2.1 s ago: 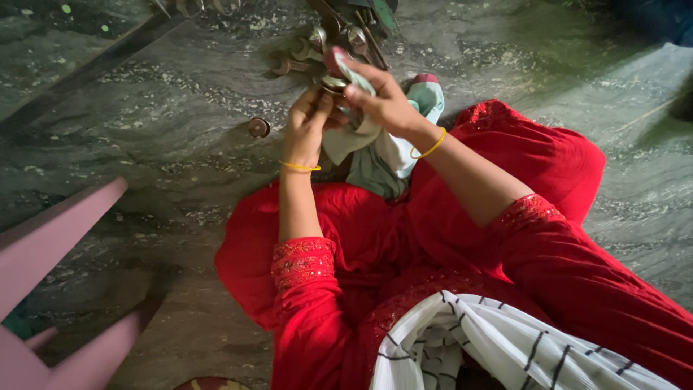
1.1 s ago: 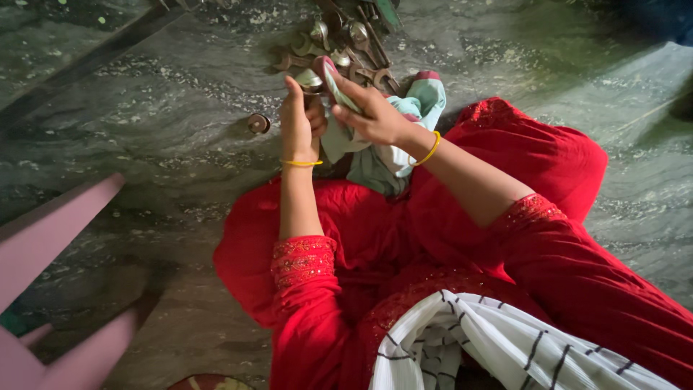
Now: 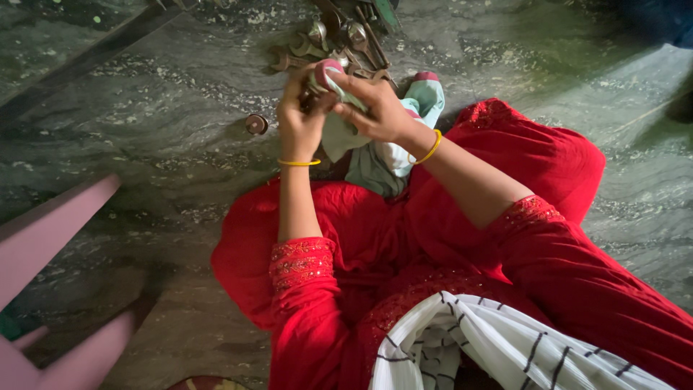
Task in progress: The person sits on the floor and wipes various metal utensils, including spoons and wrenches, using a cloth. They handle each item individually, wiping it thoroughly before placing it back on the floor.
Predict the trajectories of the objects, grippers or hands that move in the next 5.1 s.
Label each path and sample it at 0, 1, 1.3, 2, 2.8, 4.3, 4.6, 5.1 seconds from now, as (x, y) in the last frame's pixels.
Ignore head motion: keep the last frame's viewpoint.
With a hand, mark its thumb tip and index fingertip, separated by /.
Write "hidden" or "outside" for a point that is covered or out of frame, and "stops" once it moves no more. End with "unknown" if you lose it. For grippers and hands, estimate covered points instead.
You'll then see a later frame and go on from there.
mint green cloth with pink trim: (344, 121) (346, 118) (346, 120) (351, 117) (356, 112) (352, 119) (351, 120) (344, 123)
shiny round metal knob: (315, 89) (319, 89) (316, 84) (329, 85) (335, 89) (331, 90) (331, 90) (326, 100)
left hand: (336, 93)/(321, 68) (333, 93)/(314, 66) (332, 89)/(317, 67) (341, 95)/(316, 75) (340, 102)/(330, 75) (326, 84)/(319, 78) (321, 82)/(319, 83) (314, 79)/(305, 95)
right hand: (336, 109)/(327, 73) (337, 112)/(332, 66) (339, 115)/(329, 74) (340, 113)/(337, 68) (340, 100)/(336, 60) (344, 99)/(341, 84) (343, 98)/(336, 85) (335, 129)/(342, 98)

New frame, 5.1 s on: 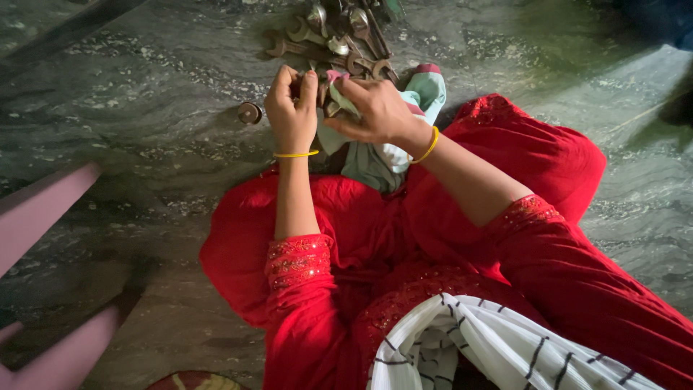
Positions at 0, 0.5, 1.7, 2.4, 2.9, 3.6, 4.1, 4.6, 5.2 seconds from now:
shiny round metal knob: (323, 92) (330, 78) (322, 80) (312, 73) (331, 84) (333, 75) (315, 78) (322, 82) (324, 86)
left hand: (311, 68)/(300, 85) (319, 68)/(314, 72) (313, 64)/(301, 81) (291, 62)/(285, 80) (317, 71)/(312, 54) (332, 78)/(336, 56) (295, 72)/(313, 76) (323, 77)/(314, 69) (325, 85)/(316, 83)
right hand: (332, 123)/(341, 90) (346, 85)/(344, 52) (333, 105)/(332, 70) (352, 69)/(346, 49) (326, 109)/(329, 65) (344, 87)/(349, 63) (356, 67)/(353, 39) (337, 103)/(339, 76) (348, 88)/(348, 61)

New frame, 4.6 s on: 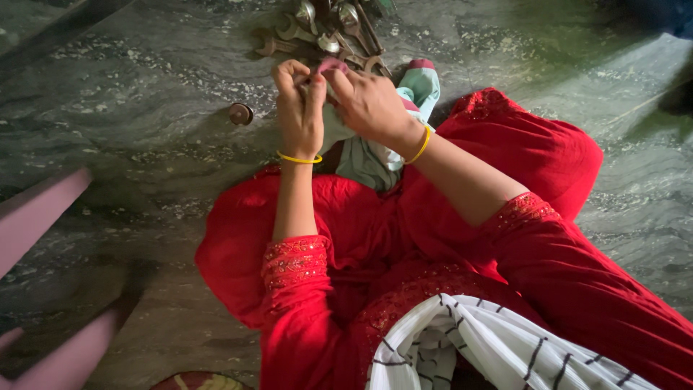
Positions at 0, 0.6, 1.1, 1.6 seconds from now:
mint green cloth with pink trim: (340, 119) (344, 112) (340, 108) (354, 132)
shiny round metal knob: (316, 82) (319, 86) (303, 93) (325, 109)
left hand: (317, 77)/(308, 69) (319, 85)/(310, 84) (289, 78)/(294, 85) (317, 96)/(314, 97)
right hand: (333, 103)/(333, 76) (343, 88)/(342, 61) (341, 84)/(330, 51) (331, 104)/(341, 101)

